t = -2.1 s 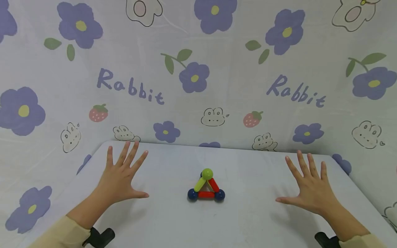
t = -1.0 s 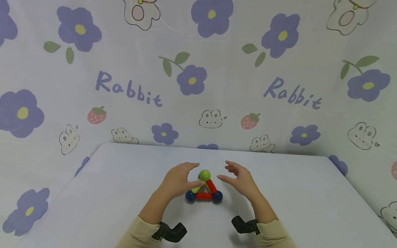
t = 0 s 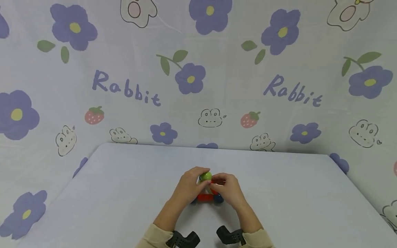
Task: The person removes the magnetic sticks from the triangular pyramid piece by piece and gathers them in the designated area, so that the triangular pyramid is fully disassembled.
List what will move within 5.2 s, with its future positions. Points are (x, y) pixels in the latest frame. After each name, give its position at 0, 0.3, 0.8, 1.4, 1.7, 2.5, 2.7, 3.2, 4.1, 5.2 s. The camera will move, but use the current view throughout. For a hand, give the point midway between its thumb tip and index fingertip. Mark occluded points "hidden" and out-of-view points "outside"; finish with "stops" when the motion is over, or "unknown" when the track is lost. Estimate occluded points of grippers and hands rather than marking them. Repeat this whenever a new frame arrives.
magnetic stick and ball pyramid frame: (207, 192) (207, 192) (207, 190) (208, 188) (214, 190) (217, 191) (218, 191) (220, 192) (220, 193) (226, 190)
green magnetic ball: (206, 177) (206, 177) (200, 172) (191, 171) (190, 176) (189, 184) (189, 185) (190, 189) stops
yellow-green magnetic stick: hidden hidden (197, 187) (193, 186) (197, 189) (199, 193) (199, 194) (201, 197) (201, 197) (198, 196)
red magnetic stick: hidden hidden hidden (197, 176) (200, 178) (200, 182) stops
dark blue magnetic ball: (194, 201) (194, 201) (193, 200) (195, 201) (204, 203) (209, 204) (210, 204) (212, 205) stops
red magnetic stick: hidden hidden hidden (199, 187) (206, 189) (211, 190) (211, 190) (212, 191) (213, 191) hidden
left hand: (213, 171) (212, 171) (207, 167) (197, 166) (196, 170) (194, 177) (194, 178) (196, 181) stops
right hand: (212, 176) (211, 176) (213, 175) (224, 173) (235, 172) (249, 182) (250, 185) (251, 188) (248, 186) (200, 189)

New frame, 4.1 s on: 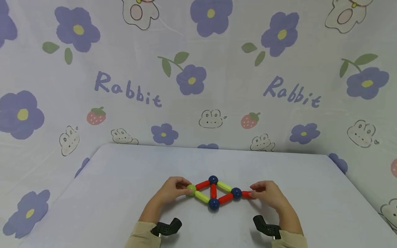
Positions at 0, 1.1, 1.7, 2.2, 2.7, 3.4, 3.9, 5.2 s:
magnetic stick and ball pyramid frame: (220, 192) (227, 189) (226, 189) (226, 189) (231, 190) (220, 197) (217, 196) (220, 191)
green magnetic ball: (191, 189) (191, 190) (191, 189) (191, 188) (191, 188) (192, 189) (192, 190) (184, 179)
yellow-green magnetic stick: (202, 197) (199, 195) (198, 198) (197, 203) (200, 205) stops
left hand: (196, 183) (196, 184) (196, 182) (196, 182) (197, 182) (196, 182) (196, 183) (189, 173)
right hand: (248, 185) (200, 189) (199, 191) (199, 196) (199, 186) (203, 180) (202, 175) (212, 184)

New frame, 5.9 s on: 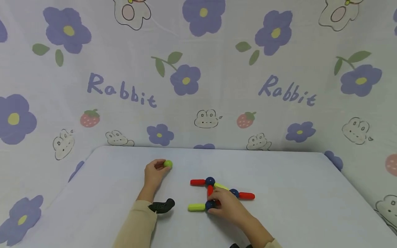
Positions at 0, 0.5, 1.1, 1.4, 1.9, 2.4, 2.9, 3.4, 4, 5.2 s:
yellow-green magnetic stick: (197, 207) (197, 207) (197, 207) (197, 206) (196, 207) (198, 206) (196, 205) (177, 195) (158, 180) (152, 171)
left hand: (175, 160) (174, 160) (194, 186) (203, 200) (202, 199) (203, 199) (198, 197) (183, 188) (164, 175) (166, 165)

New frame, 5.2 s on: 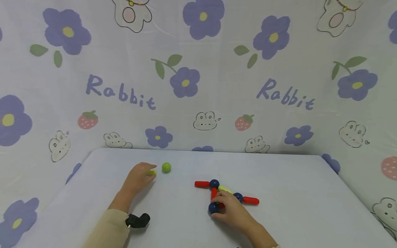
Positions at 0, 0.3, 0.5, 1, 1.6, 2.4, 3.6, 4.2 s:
magnetic stick and ball pyramid frame: (223, 191) (221, 197) (221, 201) (227, 212) (231, 214) (230, 209) (238, 203) (238, 203)
red magnetic stick: (202, 184) (197, 192) (197, 199) (198, 214) (203, 223) (202, 222) (172, 200) (150, 183)
dark blue magnetic ball: (213, 208) (214, 215) (217, 221) (238, 232) (247, 226) hidden hidden hidden
red magnetic stick: (214, 194) (212, 201) (212, 207) (225, 222) (232, 225) (225, 222) (233, 217) (233, 217)
left hand: (164, 167) (190, 185) (201, 194) (203, 208) (207, 217) (204, 215) (177, 193) (156, 178)
right hand: (213, 202) (212, 208) (214, 213) (231, 225) (237, 218) (213, 214) (221, 208) (221, 208)

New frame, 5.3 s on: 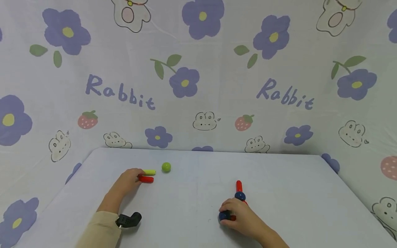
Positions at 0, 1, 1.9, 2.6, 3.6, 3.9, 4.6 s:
magnetic stick and ball pyramid frame: (238, 203) (232, 211) (222, 204) (219, 202) (221, 201) (221, 201) (222, 215)
dark blue magnetic ball: hidden (242, 228) (214, 219) (207, 212) (205, 209) stops
red magnetic stick: (233, 218) (229, 218) (214, 204) (211, 199) (213, 198) (213, 198) (214, 202)
left hand: (151, 174) (164, 179) (216, 210) (213, 204) (210, 200) (211, 200) (214, 201)
right hand: (222, 208) (240, 208) (223, 208) (218, 205) (217, 211) (216, 210) (214, 197)

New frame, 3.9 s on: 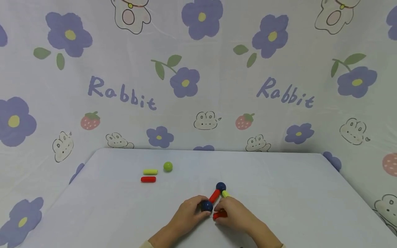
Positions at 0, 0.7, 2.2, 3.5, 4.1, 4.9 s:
magnetic stick and ball pyramid frame: (222, 199) (223, 213) (226, 214) (226, 216) (226, 216) (225, 220)
dark blue magnetic ball: (207, 207) (210, 207) (204, 202) (183, 166) stops
red magnetic stick: (215, 196) (216, 200) (218, 204) (217, 207) (216, 207) (210, 206)
left hand: (212, 198) (215, 200) (210, 194) (190, 161) (199, 170) (215, 197)
right hand: (217, 208) (216, 195) (222, 195) (221, 198) (221, 198) (219, 195)

